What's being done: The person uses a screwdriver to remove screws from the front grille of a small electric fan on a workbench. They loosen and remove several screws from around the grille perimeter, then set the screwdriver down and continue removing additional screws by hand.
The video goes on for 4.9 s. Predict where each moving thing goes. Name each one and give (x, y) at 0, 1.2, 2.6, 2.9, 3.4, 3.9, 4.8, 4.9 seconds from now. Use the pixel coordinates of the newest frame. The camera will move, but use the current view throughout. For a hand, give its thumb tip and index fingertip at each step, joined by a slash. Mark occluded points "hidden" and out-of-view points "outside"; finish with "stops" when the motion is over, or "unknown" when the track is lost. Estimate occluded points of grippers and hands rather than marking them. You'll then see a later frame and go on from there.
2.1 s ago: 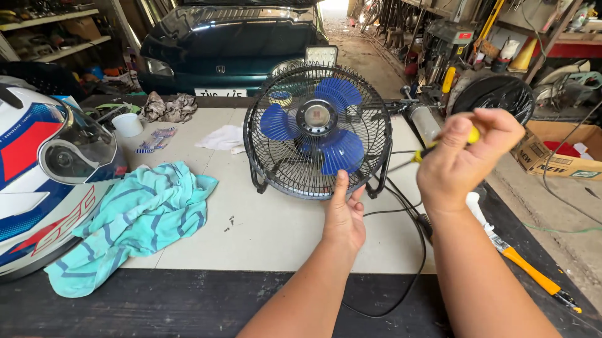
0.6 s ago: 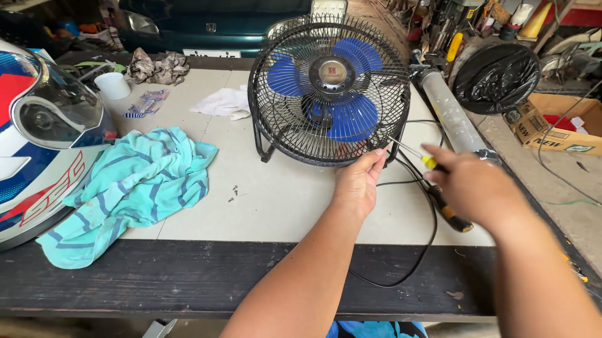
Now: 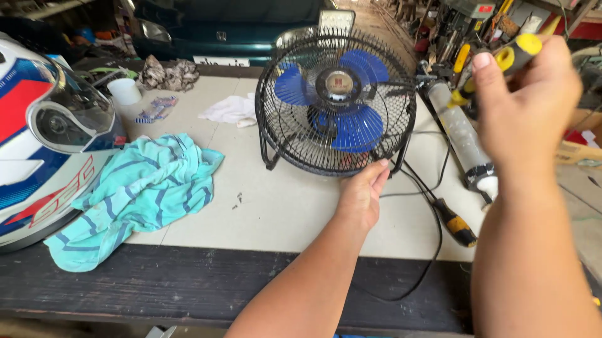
yellow and black screwdriver: (463, 95) (440, 125) (434, 128) (436, 113) (436, 90) (420, 112) (432, 108) (433, 113)
right hand: (485, 67)/(503, 61) (458, 105)/(478, 103) (505, 82)/(463, 127) (488, 75)/(465, 92) (477, 60)/(444, 101) (454, 73)/(439, 98) (478, 64)/(467, 80) (474, 73)/(473, 79)

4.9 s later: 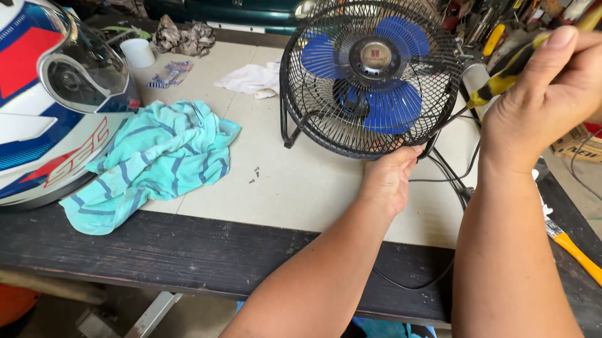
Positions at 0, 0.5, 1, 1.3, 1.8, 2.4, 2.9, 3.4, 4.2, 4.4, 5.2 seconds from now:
yellow and black screwdriver: (483, 95) (475, 95) (486, 99) (480, 96) (487, 97) (492, 98) (487, 97) (485, 93) (488, 94) (492, 98) (494, 103)
right hand: (547, 49)/(539, 56) (499, 77)/(538, 53) (533, 77)/(569, 45) (502, 77)/(558, 51) (524, 73)/(556, 51) (550, 82)/(572, 47) (528, 79)/(568, 52) (513, 83)/(563, 47) (521, 89)/(571, 57) (536, 94)/(565, 53) (548, 87)/(567, 58)

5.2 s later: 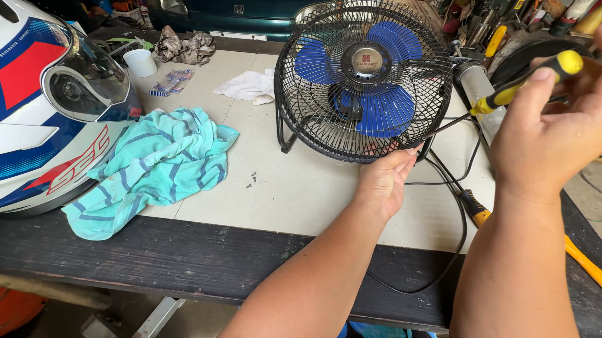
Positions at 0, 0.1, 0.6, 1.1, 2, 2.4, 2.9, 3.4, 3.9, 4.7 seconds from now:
yellow and black screwdriver: (485, 105) (483, 103) (478, 102) (487, 103) (486, 102) (494, 107) (491, 104) (486, 101) (545, 132) (457, 149)
left hand: (412, 150)/(411, 138) (413, 150)/(410, 137) (412, 150)/(410, 138) (411, 150)/(408, 137) (411, 151)/(408, 137) (414, 152)/(411, 142) (412, 150)/(409, 143) (414, 150)/(412, 140) (424, 185)/(411, 174) (435, 144)/(427, 140)
right hand: (538, 88)/(555, 59) (534, 88)/(559, 58) (508, 82)/(553, 48) (539, 86)/(591, 41) (531, 97)/(560, 57) (543, 93)/(582, 54) (542, 96)/(584, 65) (519, 94)/(568, 62) outside/(587, 97) (447, 117)/(447, 124)

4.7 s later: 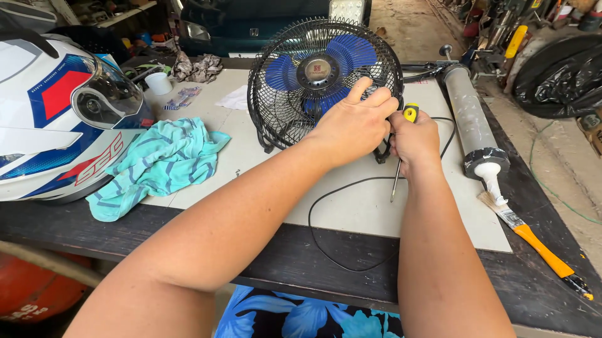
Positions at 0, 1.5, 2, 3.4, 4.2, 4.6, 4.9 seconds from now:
yellow and black screwdriver: (405, 141) (408, 137) (420, 102) (378, 105) (373, 100) stops
left hand: (373, 134)/(370, 132) (378, 130)/(375, 123) (351, 147)/(366, 105) (347, 144)/(364, 115) (345, 139)/(363, 114) stops
right hand: (393, 113)/(396, 118) (400, 106)/(401, 113) (440, 81)/(458, 84) (381, 92)/(418, 76) (385, 100)/(409, 73) (381, 96)/(405, 75) (389, 99)/(401, 77)

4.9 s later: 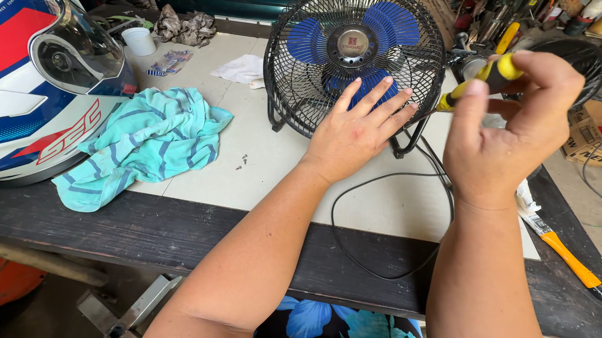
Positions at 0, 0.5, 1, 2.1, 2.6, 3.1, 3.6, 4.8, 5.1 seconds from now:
yellow and black screwdriver: (451, 99) (454, 101) (455, 95) (455, 93) (423, 76) (454, 77) (436, 81) (465, 85) (465, 83)
left hand: (385, 134)/(414, 103) (386, 136)/(415, 104) (385, 137)/(414, 103) (386, 139)/(414, 104) (384, 133)/(409, 103) (395, 144)/(412, 100) (421, 107)/(423, 84) (432, 113)/(438, 95) (432, 116)/(428, 113)
right hand: (476, 95)/(513, 68) (476, 89)/(513, 57) (478, 91)/(531, 59) (484, 93)/(533, 64) (416, 96)/(463, 59) (430, 89)/(445, 76) (429, 98)/(455, 82) (439, 78)/(461, 68) (447, 84)/(475, 72)

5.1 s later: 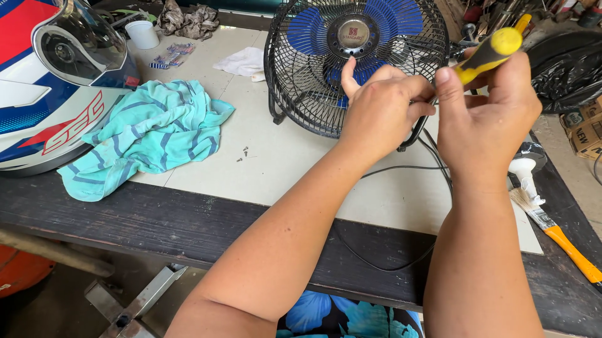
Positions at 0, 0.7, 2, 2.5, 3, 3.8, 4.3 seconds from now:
yellow and black screwdriver: (464, 73) (434, 121) (477, 96) (458, 99) (451, 98) (453, 83) (442, 76)
left hand: (432, 108)/(428, 104) (402, 122)/(399, 125) (398, 131)/(402, 121) (405, 132)/(410, 112) (389, 107)/(421, 95) (418, 111)/(426, 99) (422, 106)/(425, 94)
right hand: (446, 74)/(474, 62) (431, 94)/(429, 107) (516, 70)/(501, 78) (481, 86)/(491, 78) (470, 85)/(481, 81) (439, 96)/(448, 94) (428, 91)/(447, 81)

